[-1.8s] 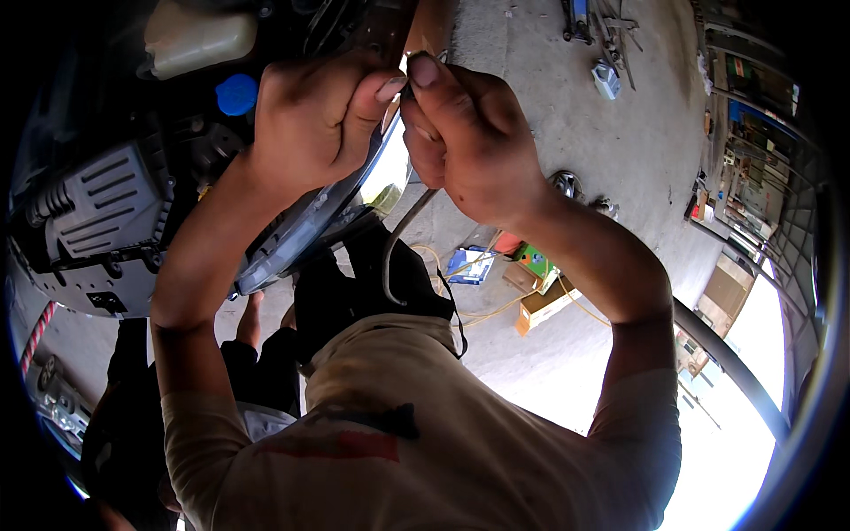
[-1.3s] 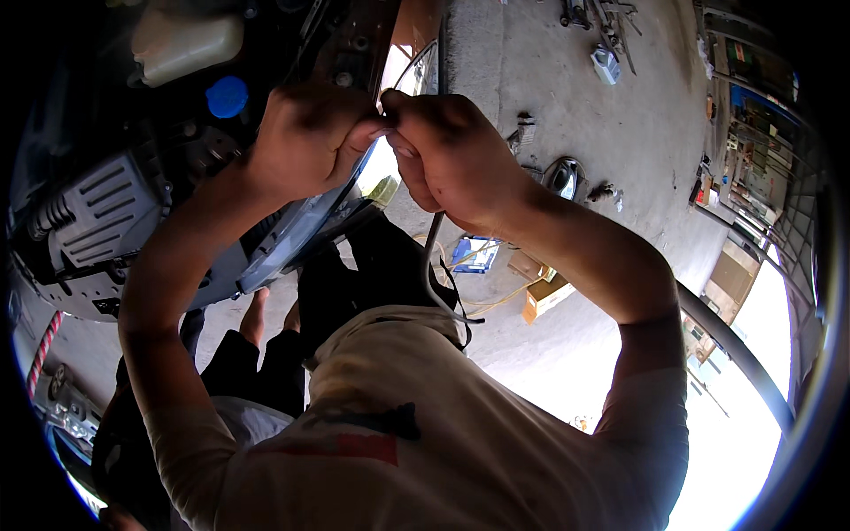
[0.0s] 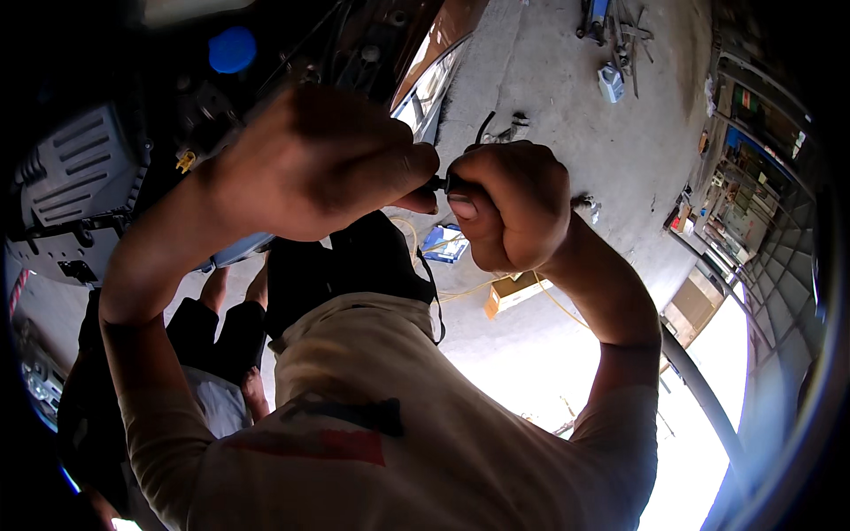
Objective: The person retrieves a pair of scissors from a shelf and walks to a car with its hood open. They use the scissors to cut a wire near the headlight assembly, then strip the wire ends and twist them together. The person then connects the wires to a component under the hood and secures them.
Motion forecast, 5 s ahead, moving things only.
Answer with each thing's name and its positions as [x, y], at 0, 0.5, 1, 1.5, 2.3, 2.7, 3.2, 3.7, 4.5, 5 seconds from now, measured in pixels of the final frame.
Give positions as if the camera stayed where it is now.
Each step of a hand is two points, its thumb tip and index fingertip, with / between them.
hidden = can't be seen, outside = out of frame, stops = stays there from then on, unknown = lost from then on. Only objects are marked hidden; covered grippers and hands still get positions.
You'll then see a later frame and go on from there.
black rubber hose with connector: [445, 183] [415, 182] [426, 167] [434, 181] [421, 171] [443, 172] [431, 182] [426, 182] [449, 172] [441, 166]
left hand: [408, 210]/[425, 161] [390, 195]/[387, 159] [390, 183]/[384, 161] [410, 202]/[408, 172] [391, 182]/[397, 153] [398, 192]/[410, 165] [407, 199]/[408, 170] [396, 187]/[402, 165] [402, 182]/[416, 160] [404, 167]/[413, 153]
right hand: [449, 190]/[458, 180] [421, 167]/[432, 215] [432, 182]/[447, 168] [429, 189]/[448, 187] [421, 172]/[435, 200] [440, 184]/[468, 182] [435, 184]/[444, 200] [427, 177]/[432, 207] [441, 185]/[462, 178] [442, 165]/[444, 188]

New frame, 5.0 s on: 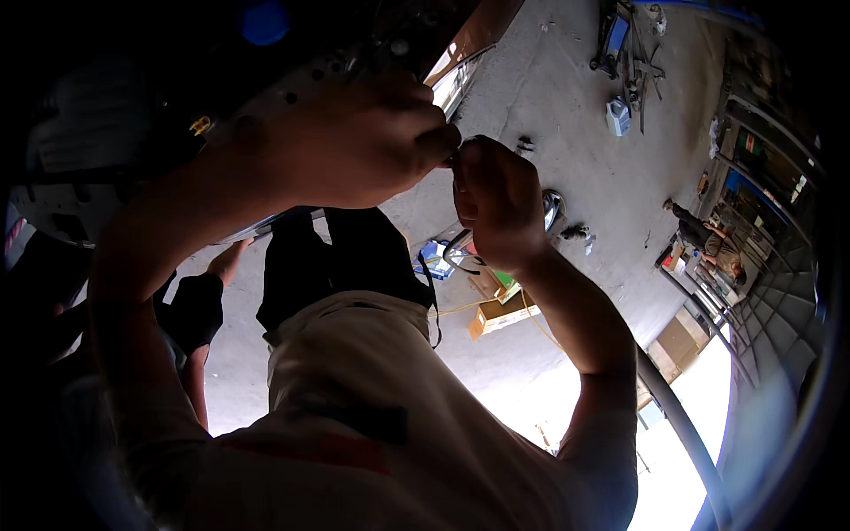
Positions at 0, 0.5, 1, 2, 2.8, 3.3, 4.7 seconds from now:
black rubber hose with connector: [456, 162] [462, 167] [420, 189] [233, 210] [291, 205] [297, 212] [490, 199]
left hand: [420, 158]/[431, 145] [419, 197]/[425, 133] [376, 235]/[384, 188] [212, 275]/[255, 262] [276, 281]/[300, 270] [271, 276]/[266, 261] [460, 199]/[484, 177]
right hand: [456, 161]/[455, 184] [486, 170]/[451, 183] [426, 204]/[398, 191] [251, 184]/[235, 174] [329, 162]/[288, 151] [327, 156]/[292, 160] [491, 220]/[497, 218]

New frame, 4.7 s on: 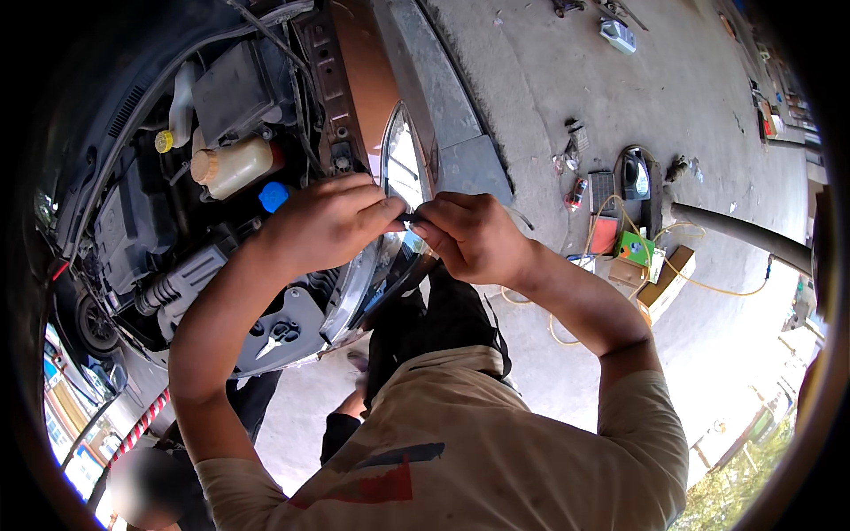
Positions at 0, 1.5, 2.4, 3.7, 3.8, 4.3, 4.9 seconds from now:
black rubber hose with connector: [410, 218] [394, 208] [416, 221] [306, 232] [301, 222] [223, 137] [152, 139]
left hand: [392, 231]/[390, 209] [374, 223]/[383, 200] [396, 234]/[397, 219] [322, 344]/[329, 333] [306, 319]/[307, 309] [266, 201]/[252, 180] [196, 170]/[196, 158]
right hand: [421, 230]/[427, 225] [402, 207]/[410, 225] [423, 228]/[428, 229] [286, 168]/[293, 188] [276, 158]/[293, 177] [185, 2]/[187, 36] [222, 177]/[229, 152]

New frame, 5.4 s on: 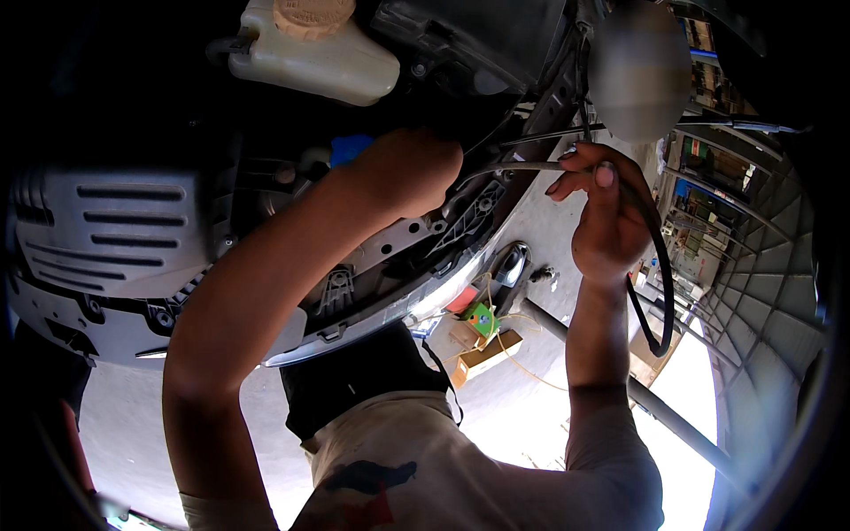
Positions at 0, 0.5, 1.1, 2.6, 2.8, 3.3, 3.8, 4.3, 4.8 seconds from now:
black rubber hose with connector: [656, 239] [652, 211] [468, 328] [522, 269] [521, 267] [536, 273] [535, 206] [545, 224] [550, 201]
left hand: [436, 185]/[432, 173] [427, 148]/[415, 143] [400, 156]/[399, 143] [525, 308]/[538, 282] [526, 311]/[540, 285] [525, 307]/[533, 281] [535, 271]/[534, 246] [527, 252]/[523, 226] [517, 209]/[510, 173]
right hand: [596, 167]/[576, 148] [591, 138]/[571, 120] [458, 162]/[456, 147] [461, 166]/[453, 149] [461, 166]/[453, 152] [466, 191]/[449, 179] [456, 178]/[447, 167] [460, 190]/[455, 162] [450, 172]/[445, 157]

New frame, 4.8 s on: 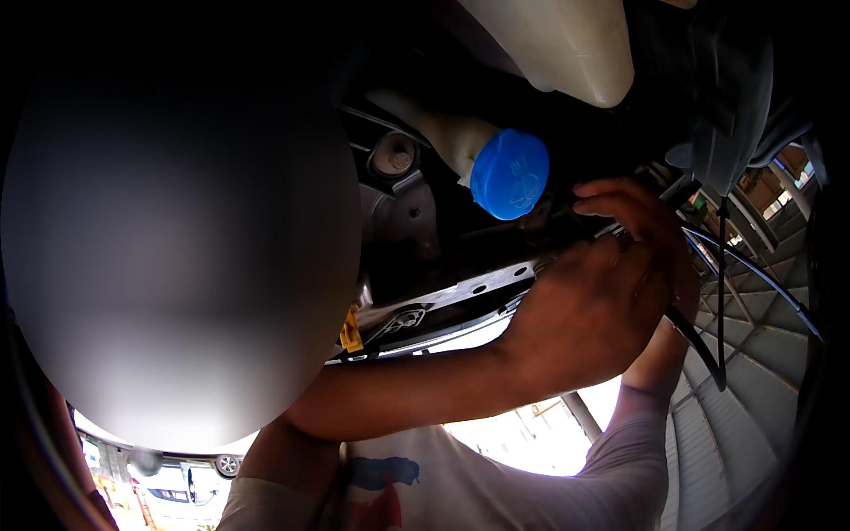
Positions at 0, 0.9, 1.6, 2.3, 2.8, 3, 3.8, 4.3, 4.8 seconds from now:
black rubber hose with connector: [688, 332] [681, 294] [680, 276] [603, 210] [641, 174] [637, 159] [629, 171] [621, 168] [627, 178]
left hand: [641, 303]/[650, 262] [606, 267]/[619, 204] [641, 299]/[675, 253] [573, 314]/[595, 276] [614, 186]/[603, 179] [603, 164]/[584, 163] [539, 172]/[546, 154] [521, 173]/[511, 157] [539, 179]/[528, 166]
right hand: [611, 241]/[594, 203] [697, 337]/[685, 249] [580, 306]/[598, 267] [561, 220]/[566, 196] [578, 248]/[591, 226] [614, 254]/[624, 241] [668, 171]/[687, 143] [675, 171]/[679, 151] [671, 179]/[685, 162]

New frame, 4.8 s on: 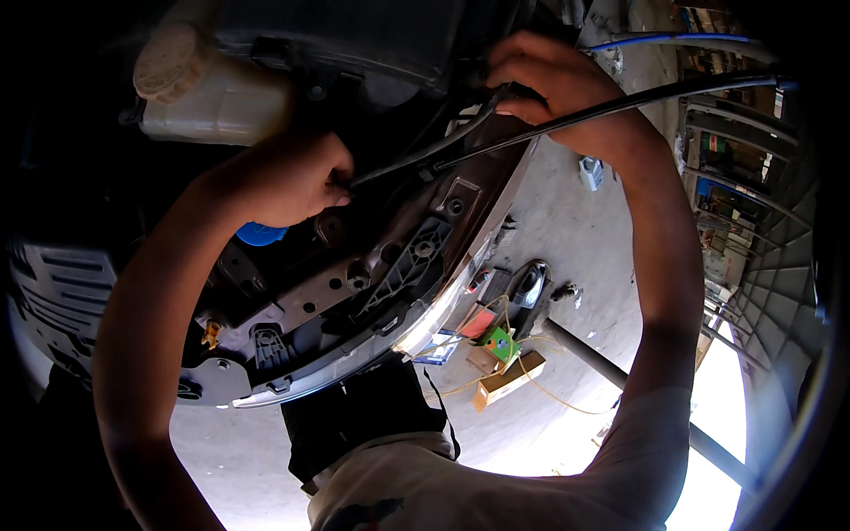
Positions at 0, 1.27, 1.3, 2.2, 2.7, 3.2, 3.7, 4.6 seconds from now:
black rubber hose with connector: [432, 149] [436, 149] [437, 148] [465, 136] [448, 117] [449, 112] [451, 105] [458, 101]
left hand: [342, 204]/[333, 199] [338, 197]/[331, 188] [342, 195]/[336, 187] [368, 196]/[366, 198] [392, 192]/[384, 197] [438, 136]/[424, 156] [442, 139]/[435, 146] [456, 135]/[440, 130]
right hand: [504, 109]/[498, 80] [520, 84]/[519, 66] [523, 86]/[521, 67] [536, 97]/[515, 65] [495, 94]/[483, 71] [503, 62]/[499, 48] [482, 78]/[487, 64] [478, 64]/[489, 56]

